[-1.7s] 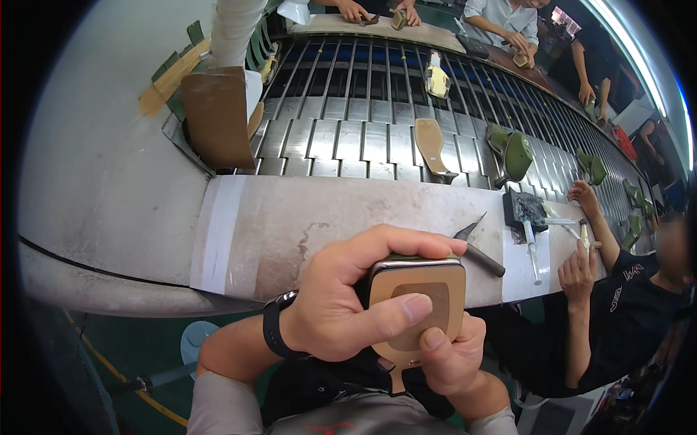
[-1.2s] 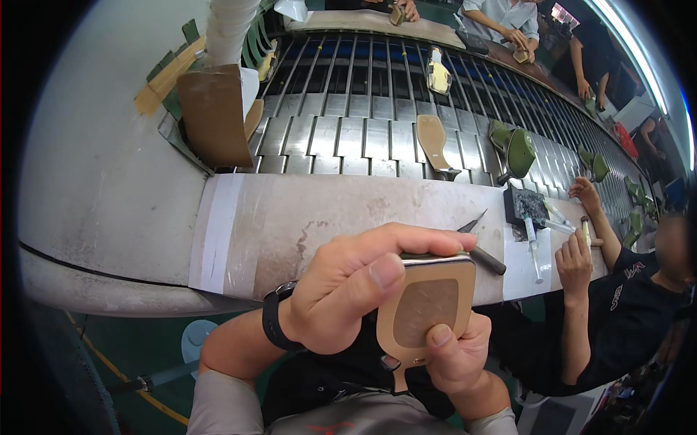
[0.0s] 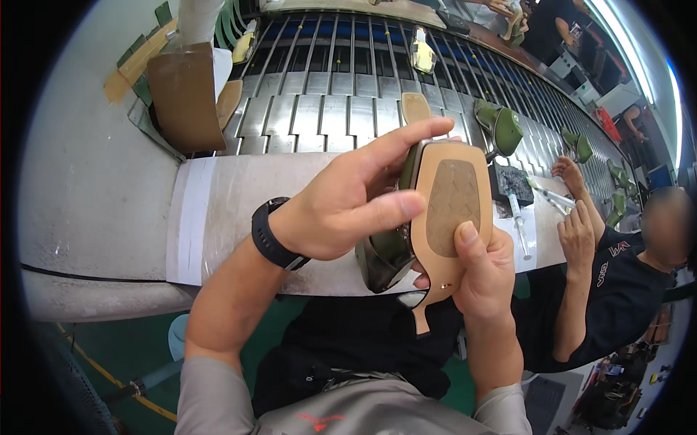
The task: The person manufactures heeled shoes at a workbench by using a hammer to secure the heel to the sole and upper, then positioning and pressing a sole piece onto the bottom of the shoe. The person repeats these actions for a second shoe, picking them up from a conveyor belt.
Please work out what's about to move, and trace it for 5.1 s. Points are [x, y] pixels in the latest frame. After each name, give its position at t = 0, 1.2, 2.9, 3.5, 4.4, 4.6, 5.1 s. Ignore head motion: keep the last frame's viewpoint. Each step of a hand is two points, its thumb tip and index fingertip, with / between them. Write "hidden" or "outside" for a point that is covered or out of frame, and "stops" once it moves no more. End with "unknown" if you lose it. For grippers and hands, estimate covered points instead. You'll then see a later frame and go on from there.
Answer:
silver-strapped shoe on green last: [392, 223] [310, 252] [344, 240] [303, 221] [303, 234] [312, 241] [308, 233]
tan sole with silver heel: [449, 217] [288, 288] [334, 259] [317, 239] [322, 235] [339, 243] [328, 235]
left hand: [427, 190]/[442, 129] [287, 240]/[266, 210] [252, 151]/[310, 179] [271, 159]/[336, 187] [327, 149]/[335, 166] [341, 142]/[341, 160] [329, 134]/[339, 162]
right hand: [469, 218]/[429, 218] [319, 313]/[334, 304] [386, 308]/[389, 271] [329, 239]/[328, 208] [320, 195]/[327, 171] [332, 191]/[345, 191] [311, 191]/[323, 202]

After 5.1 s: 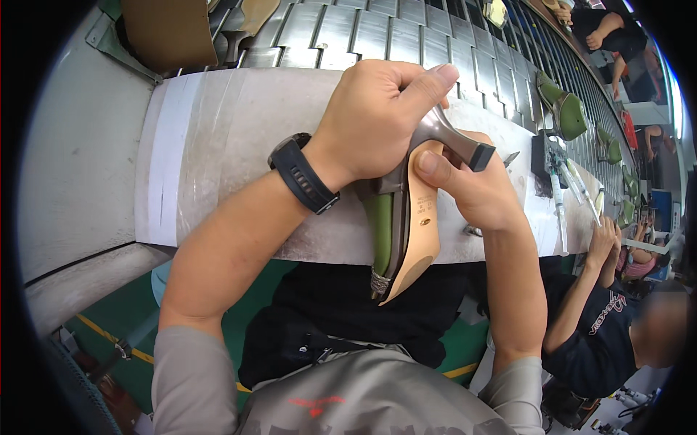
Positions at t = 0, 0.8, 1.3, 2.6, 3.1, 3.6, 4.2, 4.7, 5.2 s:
silver-strapped shoe on green last: [387, 201] [391, 208] [390, 212] [391, 206] [374, 192] [371, 193] [347, 198] [398, 176] [411, 174]
tan sole with silver heel: [420, 212] [425, 219] [423, 222] [426, 226] [385, 234] [378, 234] [345, 259] [407, 215] [424, 197]
cobbler's hammer: [511, 203] [511, 203] [511, 203] [511, 203] [511, 203] [511, 203] [511, 203] [511, 203] [484, 239]
left hand: [452, 76]/[438, 110] [450, 87]/[435, 107] [453, 78]/[425, 109] [452, 115]/[430, 103] [348, 256]/[327, 203] [356, 271]/[340, 207] [350, 274]/[339, 224] [371, 268]/[381, 174] [415, 205]/[453, 112]
right hand: [413, 150]/[408, 160] [417, 189]/[430, 193] [414, 188]/[432, 198] [408, 174]/[407, 148] [410, 228]/[431, 149] [408, 223]/[420, 159] [375, 244]/[386, 178] [483, 197]/[510, 167] [462, 226]/[489, 172]

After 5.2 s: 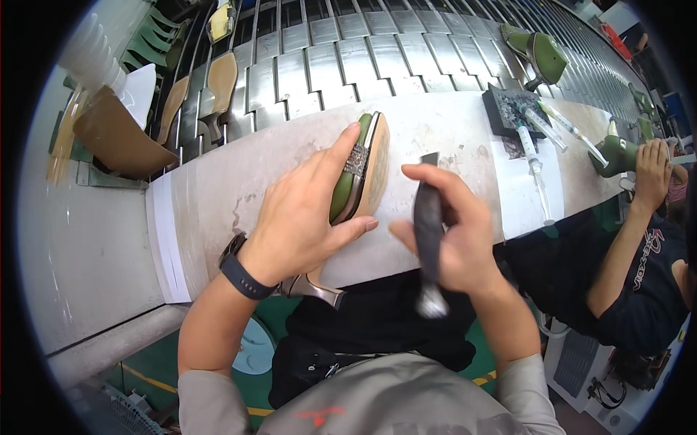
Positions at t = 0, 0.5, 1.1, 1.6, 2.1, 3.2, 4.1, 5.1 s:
silver-strapped shoe on green last: [338, 196] [344, 198] [340, 195] [335, 194] [330, 196] [308, 213] [308, 209] [213, 254]
tan sole with silver heel: [359, 212] [365, 216] [360, 217] [358, 218] [351, 223] [312, 249] [314, 251] [283, 277]
cobbler's hammer: [430, 234] [455, 236] [426, 212] [428, 161] [436, 130] [328, 299] [364, 274] hidden
left hand: [360, 221]/[352, 122] [361, 234]/[371, 132] [352, 236]/[375, 144] [348, 240]/[365, 144] [345, 239]/[358, 141] [318, 221]/[317, 178] [329, 218]/[322, 159] [324, 279]/[286, 130]
right hand: [407, 227]/[415, 162] [420, 251]/[428, 199] [391, 230]/[395, 188] [393, 187]/[394, 163] [401, 145]/[399, 141] [342, 281]/[338, 243] [358, 264]/[365, 219] [340, 428]/[359, 340]

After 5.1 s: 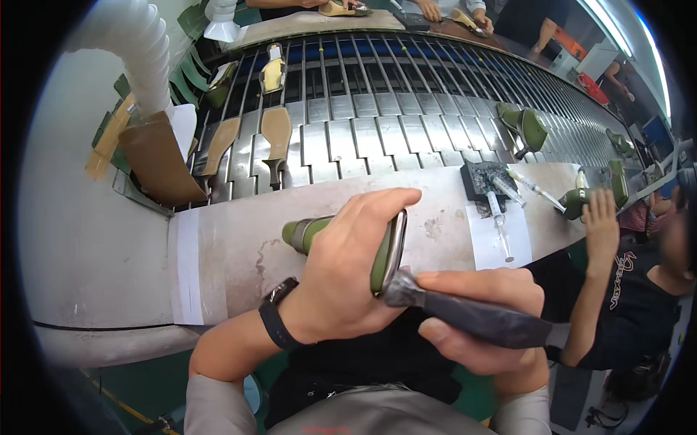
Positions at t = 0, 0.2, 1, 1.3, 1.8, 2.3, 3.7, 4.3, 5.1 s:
silver-strapped shoe on green last: [348, 245] [348, 254] [303, 267] [300, 269] [299, 270] [304, 271] [304, 267] stops
tan sole with silver heel: [395, 256] [395, 275] [334, 271] [332, 272] [331, 272] [335, 270] stops
cobbler's hammer: [474, 315] [487, 297] [400, 318] [395, 316] [400, 314] [396, 354] [412, 349] [397, 261] [363, 218]
left hand: [408, 262]/[419, 187] [398, 278]/[414, 209] [328, 315]/[326, 297] [329, 321]/[327, 305] [329, 321]/[328, 308] [337, 323]/[332, 307] [337, 318]/[335, 301] [342, 335]/[339, 315] [342, 330]/[340, 312]
right hand: [438, 321]/[447, 263] [427, 308]/[429, 259] [373, 323]/[367, 308] [369, 320]/[359, 307] [363, 322]/[355, 295] [359, 352]/[355, 318] [373, 350]/[370, 319] [355, 284]/[352, 269] [330, 241]/[334, 231]

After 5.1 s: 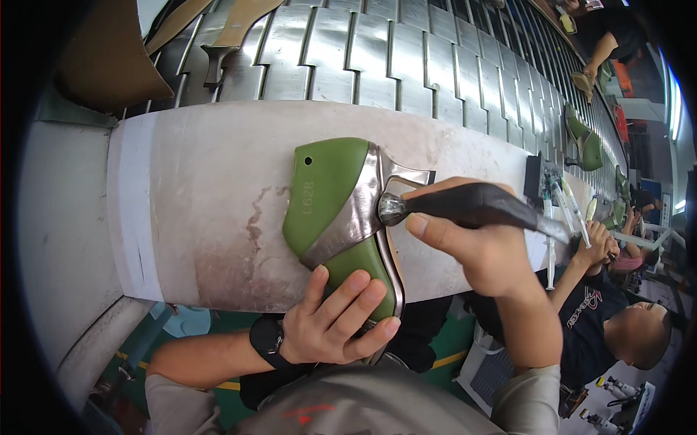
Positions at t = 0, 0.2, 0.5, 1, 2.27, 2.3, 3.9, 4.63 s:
silver-strapped shoe on green last: [343, 228] [338, 227] [340, 232] [333, 236] [387, 289] [391, 291] [480, 129] [477, 61]
tan sole with silver heel: [391, 245] [389, 244] [389, 232] [378, 242] [338, 288] [342, 291] [444, 144] [451, 66]
cobbler's hammer: [470, 207] [473, 180] [473, 221] [468, 236] hidden hidden [454, 232] [454, 232]
second tan sole with silver heel: [234, 30] [234, 30] [234, 30] [234, 30] [234, 30] [234, 30] [234, 30] [377, 36]
left hand: [377, 322]/[395, 315] [376, 321]/[392, 313] [375, 324]/[391, 315] [364, 314]/[374, 308] [208, 113]/[349, 92] [221, 102]/[360, 92] [321, 136]/[329, 117] [379, 77]/[376, 49]
right hand: [414, 223]/[411, 201] [420, 228]/[413, 205] [417, 257]/[410, 232] [430, 248]/[435, 221] [426, 314]/[422, 267] [428, 312]/[426, 266] [524, 183]/[480, 134] [407, 80]/[405, 53]

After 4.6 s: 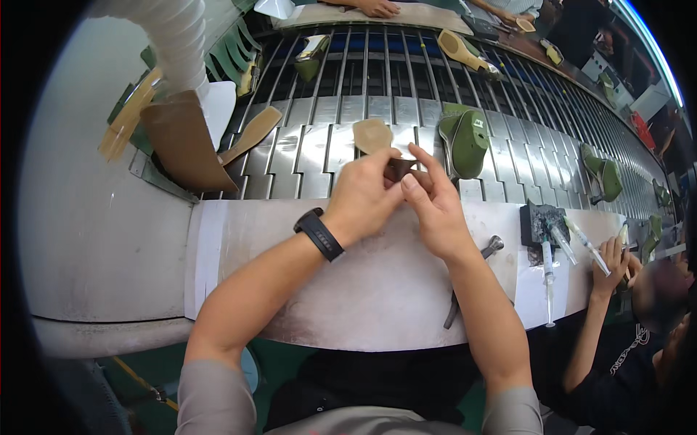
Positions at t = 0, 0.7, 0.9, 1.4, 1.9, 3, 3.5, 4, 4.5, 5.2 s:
second silver-strapped shoe on green last: [311, 57] [314, 47] [315, 52] [273, 246] [278, 311] [252, 379] hidden hidden outside outside
second tan sole with silver heel: [381, 147] [420, 129] [424, 134] [463, 222] [403, 276] [408, 372] outside outside outside outside
left hand: [394, 174]/[390, 153] [314, 60]/[290, 50] [309, 68]/[293, 52] [236, 286]/[225, 248] [299, 280]/[273, 227] [244, 260]/[264, 184] [297, 404]/[322, 313] outside/[305, 353] outside/[301, 362] [256, 417]/[294, 358]
right hand: [406, 173]/[408, 153] [419, 191]/[437, 163] [414, 191]/[433, 161] [419, 287]/[420, 268] [369, 271]/[377, 290] [417, 378]/[408, 363] [357, 417]/[337, 411] [338, 418]/[326, 417] [339, 425]/[324, 412] [325, 420]/[319, 425]

